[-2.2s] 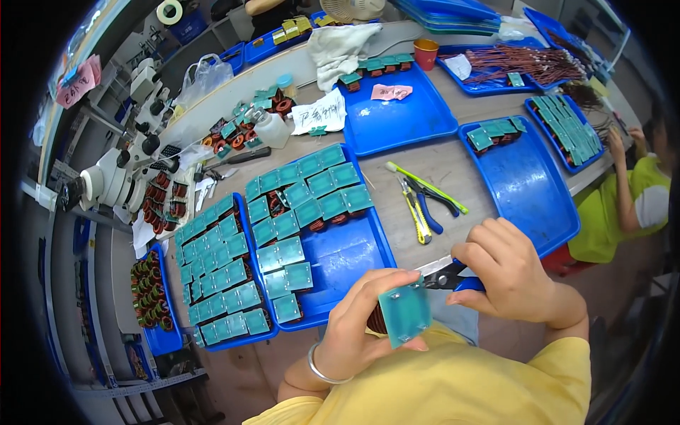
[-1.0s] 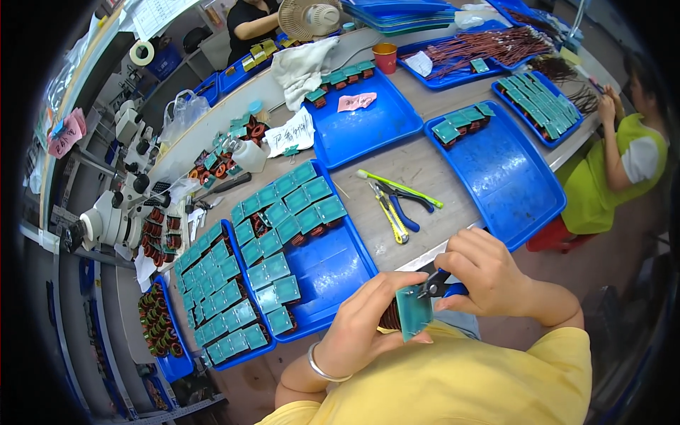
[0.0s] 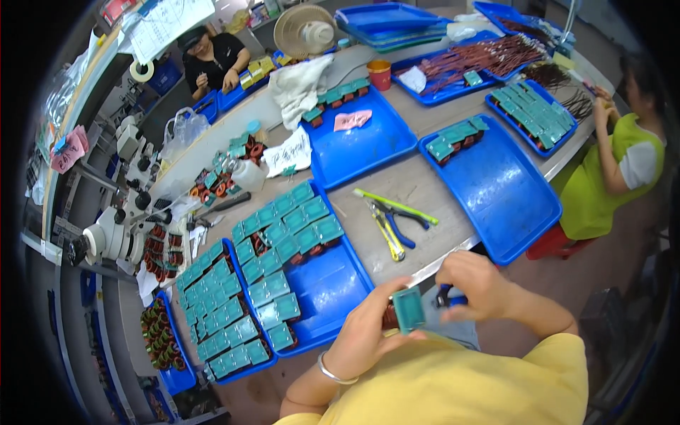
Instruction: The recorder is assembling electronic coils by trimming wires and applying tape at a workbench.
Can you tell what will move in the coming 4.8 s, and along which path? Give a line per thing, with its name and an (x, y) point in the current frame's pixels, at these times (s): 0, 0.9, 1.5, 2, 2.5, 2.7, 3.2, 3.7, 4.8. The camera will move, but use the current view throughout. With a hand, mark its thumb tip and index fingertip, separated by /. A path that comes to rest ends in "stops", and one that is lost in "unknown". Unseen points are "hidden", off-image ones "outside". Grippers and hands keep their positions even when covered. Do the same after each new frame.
blue-handled flush cutters: (446, 296) (501, 103) (479, 138) (375, 265) (383, 248) (388, 255) (406, 265) (412, 280) (399, 282)
copper coil with green base board: (406, 310) (499, 110) (466, 129) (475, 123) stops
copper coil with green base board: (282, 337) (282, 337) (281, 337) (281, 318) (337, 313) (341, 316) (341, 312) (337, 295) (323, 296)
left hand: (424, 341)/(407, 280) (300, 332)/(273, 313) (303, 339)/(270, 334) (307, 330)/(276, 297) (359, 330)/(318, 263) (356, 328)/(329, 259) (343, 310)/(346, 286) (365, 328)/(357, 269) (333, 320)/(351, 262)
right hand: (435, 323)/(445, 286) (493, 110)/(507, 108) (466, 141)/(468, 134) (357, 295)/(359, 277) (372, 301)/(371, 260) (375, 314)/(372, 271) (374, 324)/(383, 267) (364, 317)/(384, 270) (353, 312)/(370, 276)

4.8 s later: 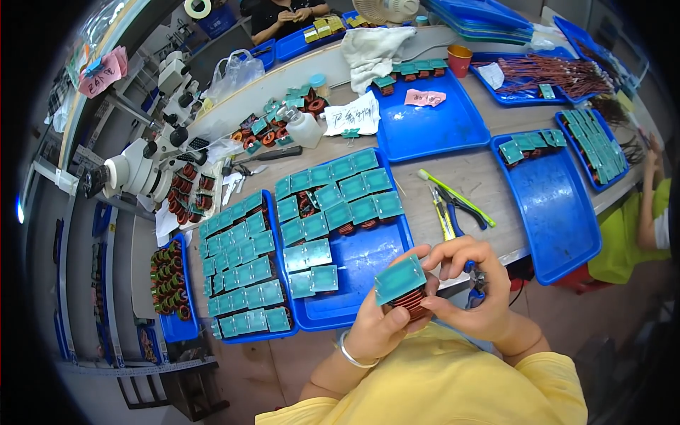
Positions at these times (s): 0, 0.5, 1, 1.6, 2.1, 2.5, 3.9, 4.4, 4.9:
blue-handled flush cutters: (476, 283) (479, 282) (472, 264) (484, 247) (465, 276) (459, 278) (451, 281) stops
copper coil with green base board: (404, 285) (407, 289) (408, 286) (318, 256) (289, 257) (297, 271) (351, 268) (359, 268) (369, 271)
left hand: (402, 311)/(418, 247) (390, 315)/(425, 260) (398, 302)/(430, 279) (309, 275)/(319, 247) (277, 278)/(294, 238) (274, 300)/(311, 243) (380, 292)/(339, 247) (384, 291)/(341, 250) (397, 290)/(345, 244)
right hand: (418, 304)/(450, 270) (426, 299)/(453, 271) (428, 293)/(447, 266) (459, 258)/(470, 245) (450, 268)/(458, 266) (446, 271)/(452, 269) (442, 277)/(446, 271) stops

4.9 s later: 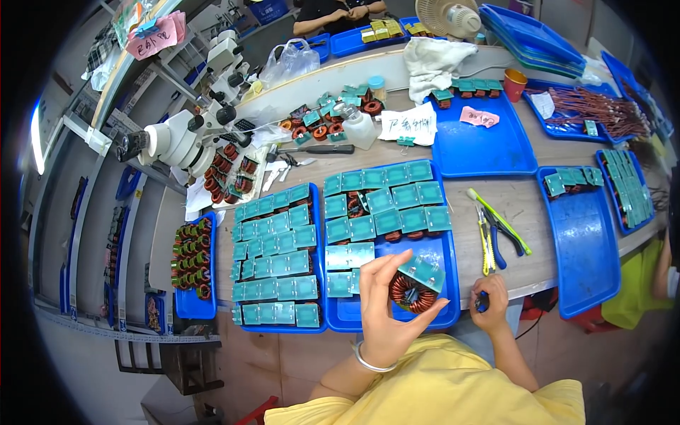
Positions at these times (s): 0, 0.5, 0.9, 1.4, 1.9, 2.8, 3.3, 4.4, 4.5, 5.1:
blue-handled flush cutters: (481, 301) (481, 302) (480, 303) (485, 300) (488, 301) (488, 304) (442, 228) (514, 296) (509, 299) (500, 309)
copper coil with green base board: (419, 282) (416, 286) (416, 286) (366, 254) (227, 172) (220, 170) (226, 166) (236, 180) stops
copper coil with green base board: (438, 219) (438, 219) (438, 219) (438, 219) (438, 219) (438, 219) (430, 220) (441, 310) (445, 311) (450, 336)
left hand: (439, 304)/(403, 253) (441, 300)/(404, 264) (441, 298)/(407, 263) (392, 270)/(356, 228) (241, 171)/(228, 165) (236, 173)/(228, 165) (237, 167)/(232, 156) (429, 331)/(426, 294) (430, 330)/(431, 295) (422, 335)/(446, 308)
right hand: (475, 296)/(480, 290) (474, 297)/(479, 291) (475, 297)/(478, 292) (478, 293)/(481, 291) (480, 293)/(483, 291) (484, 294)/(486, 291) (441, 240)/(449, 216) (506, 310)/(488, 285) (502, 316)/(485, 286) (456, 353)/(481, 309)

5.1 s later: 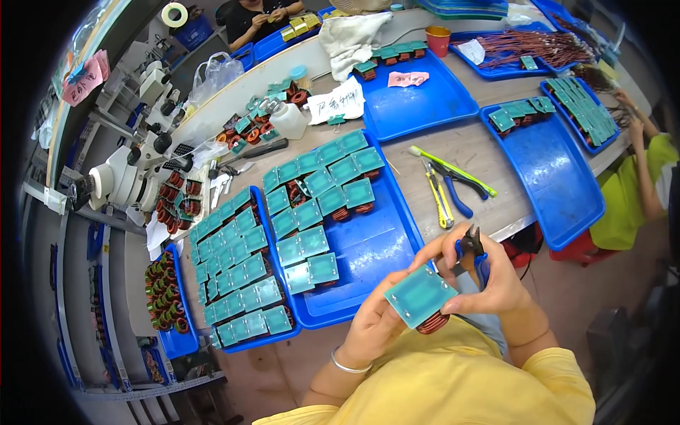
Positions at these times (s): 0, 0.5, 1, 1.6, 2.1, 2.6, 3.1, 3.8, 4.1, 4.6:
blue-handled flush cutters: (473, 253) (477, 260) (482, 260) (449, 304) (459, 307) (466, 293) (475, 285) (452, 305) (454, 308) (463, 307)
copper coil with green base board: (422, 299) (414, 280) (405, 275) (394, 295) (407, 302) (415, 289) (419, 285) (413, 294) (416, 293) (430, 294)
left hand: (393, 307)/(414, 272) (434, 317)/(398, 258) (407, 309)/(392, 251) (432, 319)/(395, 265) (443, 324)/(410, 268) (444, 315)/(414, 256) (434, 307)/(414, 256) (439, 327)/(404, 264) (447, 337)/(409, 267) (439, 323)/(430, 264)
right hand: (437, 318)/(451, 259) (418, 306)/(453, 256) (432, 305)/(453, 253) (445, 330)/(462, 280) (455, 333)/(475, 282) (457, 325)/(475, 279) (453, 322)/(460, 273) (448, 334)/(467, 282) (451, 335)/(470, 284) (455, 334)/(472, 288)

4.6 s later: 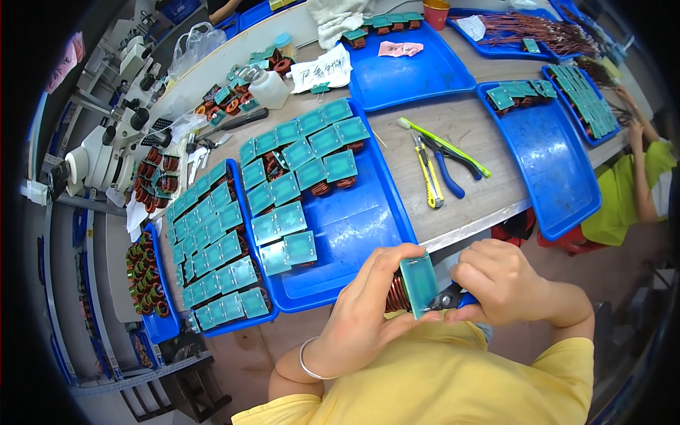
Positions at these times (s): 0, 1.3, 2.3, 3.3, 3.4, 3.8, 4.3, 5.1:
blue-handled flush cutters: (452, 299) (462, 275) (459, 274) (559, 110) (555, 111) (567, 109) (440, 254) (451, 271)
copper coil with green base board: (415, 285) (459, 311) (462, 303) (561, 108) (558, 102) (557, 99) (560, 105) (560, 105)
copper coil with green base board: (300, 249) (300, 249) (300, 249) (304, 252) (303, 258) (316, 262) (390, 281) (408, 311)
left hand: (424, 314)/(416, 250) (440, 338)/(438, 269) (446, 336)/(444, 267) (315, 274)/(314, 244) (306, 274)/(310, 247) (347, 276)/(300, 234) (402, 311)/(376, 248) (418, 336)/(404, 272)
right hand: (442, 328)/(462, 278) (452, 300)/(480, 260) (447, 299)/(476, 262) (552, 116)/(566, 108) (552, 118)/(564, 108) (563, 107)/(568, 94) (431, 285)/(443, 228) (444, 299)/(474, 251)

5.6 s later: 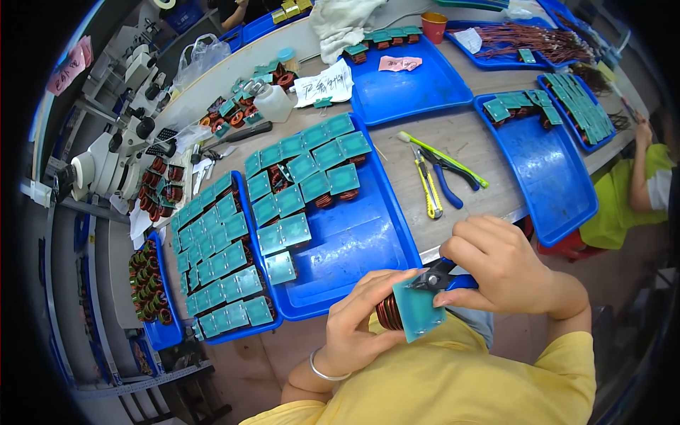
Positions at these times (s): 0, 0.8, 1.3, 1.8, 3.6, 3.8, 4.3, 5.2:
blue-handled flush cutters: (443, 277) (444, 280) (439, 276) (447, 296) (444, 306) (443, 309) (438, 307) (485, 229)
copper coil with green base board: (414, 306) (411, 310) (407, 307) (390, 289) (410, 291) (409, 294) (408, 289) (488, 223)
left hand: (419, 328)/(408, 271) (420, 333)/(410, 273) (411, 329)/(403, 268) (406, 315)/(370, 248) (434, 327)/(398, 256) (434, 328)/(399, 257) (437, 334)/(401, 259) (349, 281)/(310, 239)
right hand: (433, 311)/(455, 258) (435, 310)/(457, 260) (430, 304)/(455, 261) (441, 323)/(462, 275) (437, 332)/(458, 287) (438, 335)/(458, 288) (433, 331)/(462, 291) (469, 246)/(482, 208)

